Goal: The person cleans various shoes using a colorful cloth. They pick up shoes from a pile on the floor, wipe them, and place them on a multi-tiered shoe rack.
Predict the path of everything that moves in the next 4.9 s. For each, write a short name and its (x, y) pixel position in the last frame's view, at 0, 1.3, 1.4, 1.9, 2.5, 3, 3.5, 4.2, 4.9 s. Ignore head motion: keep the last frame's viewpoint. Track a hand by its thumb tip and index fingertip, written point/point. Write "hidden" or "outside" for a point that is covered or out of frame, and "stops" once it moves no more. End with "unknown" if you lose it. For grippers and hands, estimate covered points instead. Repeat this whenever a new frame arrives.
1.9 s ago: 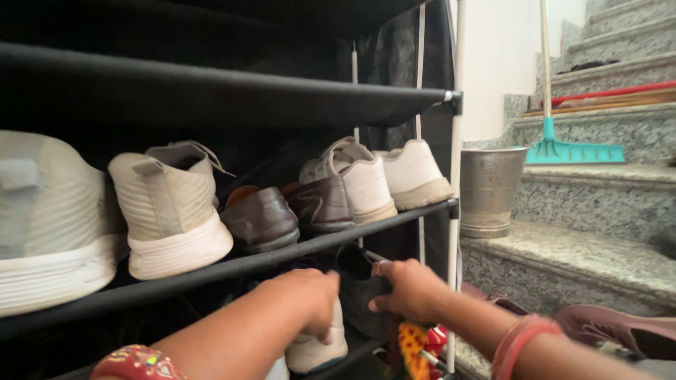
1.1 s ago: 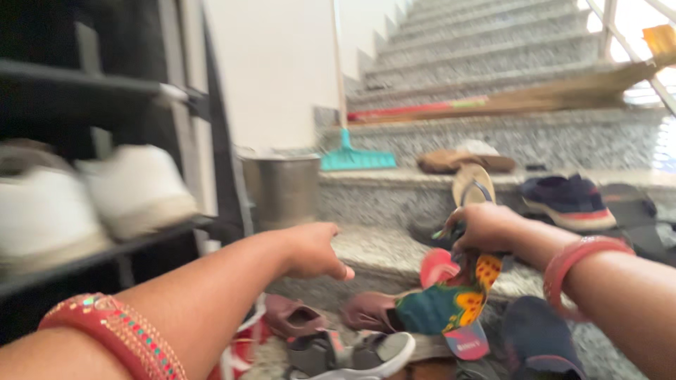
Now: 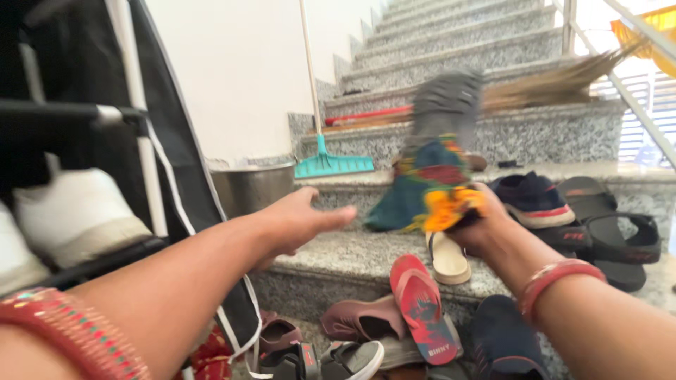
colorful patterned cloth: (428, 192) (375, 247) (315, 125) (277, 261) (297, 179) (359, 191) (323, 226) (372, 213) (327, 288)
dark grey slip-on shoe: (444, 121) (284, 234) (334, 219) (217, 117) (227, 225) (276, 184) (216, 74) (227, 186) (202, 300)
left hand: (350, 216)/(312, 196) (305, 159)/(296, 150) (347, 139)/(335, 136) (172, 39)/(211, 86) (281, 126)/(272, 106) (264, 125)/(259, 115) (210, 141)/(108, 33) (185, 143)/(130, 179) (86, 354)/(65, 322)
right hand: (451, 178)/(442, 172) (363, 118)/(345, 124) (353, 116)/(316, 123) (259, 145)/(232, 154) (299, 68)/(320, 46) (321, 137)/(307, 139) (305, 177)/(294, 187) (275, 161)/(281, 203) (242, 287)/(255, 257)

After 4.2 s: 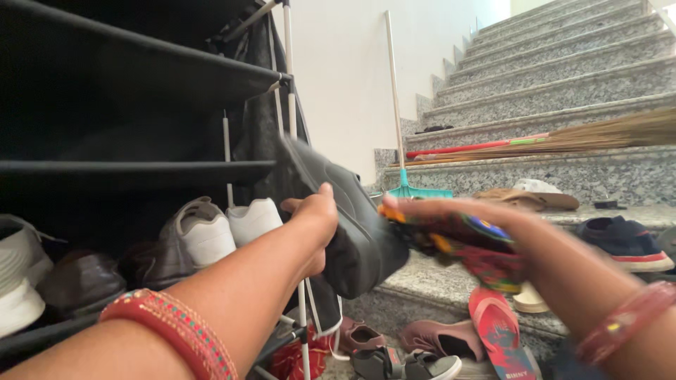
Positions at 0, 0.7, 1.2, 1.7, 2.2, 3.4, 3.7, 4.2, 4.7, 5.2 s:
colorful patterned cloth: (465, 245) (431, 299) (329, 292) (261, 339) (297, 321) (482, 334) (515, 338) (495, 328) (438, 310) (314, 213)
dark grey slip-on shoe: (343, 216) (332, 297) (243, 287) (230, 301) (240, 301) (244, 318) stops
dark grey slip-on shoe: hidden (218, 347) (217, 344) (210, 347) (209, 345) (200, 335) stops
pink knit sneaker: (441, 339) (441, 339) (441, 339) (441, 339) (441, 339) (441, 339) (423, 340) (407, 291) (344, 227) (302, 247)
left hand: (324, 186)/(281, 208) (243, 330)/(227, 306) (217, 355)/(211, 315) (213, 357)/(206, 323) (209, 358)/(196, 329) (362, 339)/(349, 322) (366, 357)/(364, 342) (359, 321)/(341, 304) (322, 204)/(302, 212) (313, 199)/(287, 200)
right hand: (393, 203)/(389, 232) (369, 290)/(374, 271) (267, 299)/(263, 288) (235, 301)/(236, 282) (259, 310)/(257, 283) (452, 318)/(445, 306) (461, 351)/(465, 335) (456, 280)/(469, 284) (416, 233)/(396, 255) (314, 210)/(325, 199)

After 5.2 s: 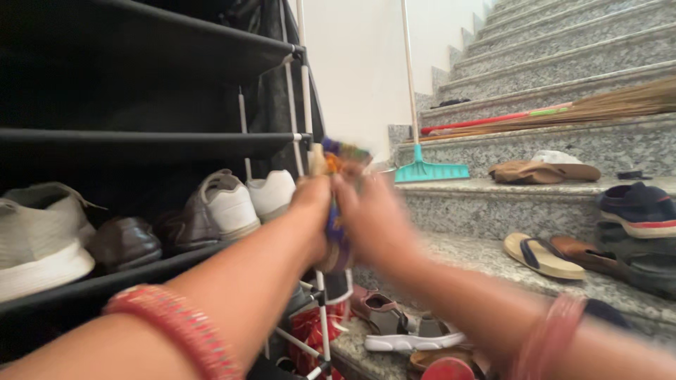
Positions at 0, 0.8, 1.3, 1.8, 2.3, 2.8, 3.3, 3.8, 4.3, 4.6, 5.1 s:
colorful patterned cloth: (340, 185) (450, 227) (627, 128) (509, 165) (481, 171) (430, 335) (411, 326) outside (350, 350) (339, 327) outside
pink knit sneaker: (330, 216) (406, 209) (607, 237) (470, 183) (453, 206) (405, 350) outside outside outside outside outside
left hand: (338, 172)/(312, 174) (411, 163)/(409, 159) (585, 152)/(595, 150) (442, 124)/(454, 157) (423, 141)/(438, 173) (386, 305)/(374, 297) (345, 356)/(355, 332) (319, 365)/(319, 356) outside (311, 376)/(331, 372) (274, 369)/(317, 348)
right hand: (341, 181)/(349, 171) (448, 189)/(442, 199) (589, 124)/(579, 122) (460, 162)/(439, 161) (477, 170)/(463, 167) (427, 281)/(431, 247) (376, 344)/(374, 340) (340, 361)/(347, 348) (344, 367)/(336, 363) (335, 340)/(332, 324) outside/(352, 369)

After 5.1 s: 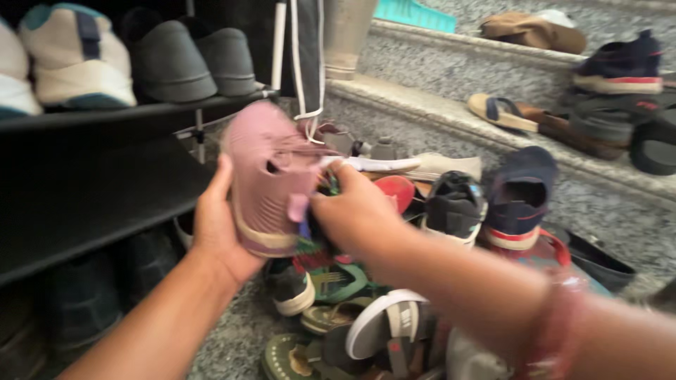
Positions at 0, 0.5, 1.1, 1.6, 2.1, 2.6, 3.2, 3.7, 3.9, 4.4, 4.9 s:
colorful patterned cloth: (319, 222) (318, 182) (239, 252) outside outside outside (352, 213) (469, 211) (443, 233) (411, 260) (585, 188)
pink knit sneaker: (269, 179) (239, 200) outside outside outside outside outside stops
red flip-flop: (391, 195) (391, 195) (391, 195) (391, 195) (391, 195) (391, 195) (391, 195) (391, 195) (391, 195) (373, 262) hidden
left hand: (221, 156)/(275, 151) (201, 198)/(246, 188) (114, 190)/(138, 192) outside outside outside (330, 135)/(309, 140) (378, 158)/(361, 151) (357, 171)/(347, 166) (317, 186)/(310, 176) (417, 69)/(405, 83)
right hand: (304, 196)/(312, 174) (319, 250)/(303, 229) (170, 211)/(170, 177) outside outside outside (331, 163)/(321, 136) (453, 168)/(446, 153) (414, 189)/(401, 182) (409, 229)/(395, 227) (567, 138)/(539, 134)

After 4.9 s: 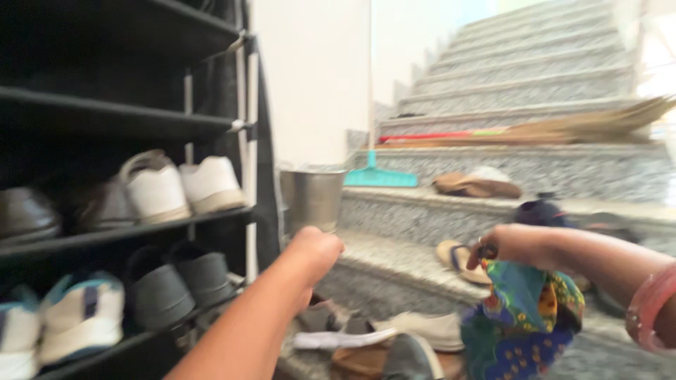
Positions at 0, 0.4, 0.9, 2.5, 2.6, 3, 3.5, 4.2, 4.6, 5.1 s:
colorful patterned cloth: (520, 317) (453, 310) (327, 323) (159, 331) outside (188, 318) outside (139, 303) (132, 375) (72, 377)
pink knit sneaker: (302, 287) (301, 289) (300, 292) outside outside outside outside outside outside outside
left hand: (343, 249)/(341, 253) (356, 239)/(346, 238) (302, 272)/(306, 278) (126, 377)/outside outside outside outside outside outside outside
right hand: (489, 272)/(469, 269) (443, 264)/(422, 257) (310, 292)/(316, 278) (173, 287)/(178, 279) outside (150, 369)/(162, 372) outside/(164, 373) (151, 308)/(161, 318) outside outside/(140, 364)

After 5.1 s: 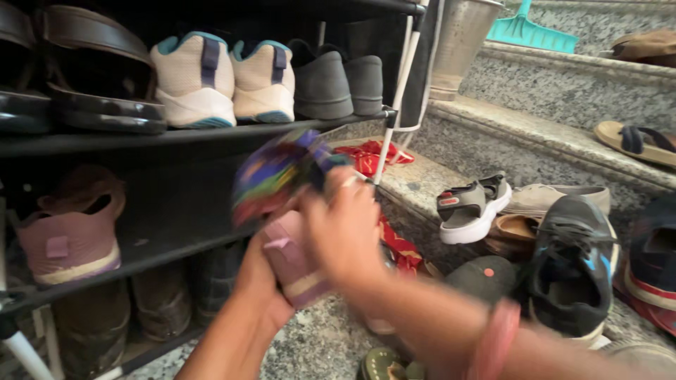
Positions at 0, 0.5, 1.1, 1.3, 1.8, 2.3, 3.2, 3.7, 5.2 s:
colorful patterned cloth: (280, 174) (232, 211) (293, 247) (246, 227) (179, 215) (187, 271) (205, 248) (562, 204) (474, 206)
pink knit sneaker: (72, 230) (72, 230) (72, 230) (72, 230) (58, 211) (38, 223) (43, 247) stops
pink knit sneaker: (296, 253) (184, 205) (200, 215) (172, 206) (141, 204) (117, 221) (130, 200) (132, 227) (132, 227)
black sneaker with blue-green swoosh: (379, 320) (379, 320) (379, 320) (379, 320) (379, 320) (379, 320) (379, 320) (379, 320) (347, 235)
left hand: (283, 203)/(312, 203) (183, 179)/(206, 180) (198, 177)/(158, 189) (151, 189)/(117, 176) (87, 247)/(43, 202) (54, 257)/(24, 225) (130, 212)/(126, 177) (386, 210)/(373, 185) (306, 194)/(349, 204)
right hand: (308, 199)/(329, 182) (235, 257)/(262, 229) (238, 236)/(259, 189) (207, 213)/(223, 175) (169, 236)/(176, 189) (131, 234)/(141, 211) (167, 225)/(179, 183) (506, 182)/(504, 146) (421, 171)/(421, 161)

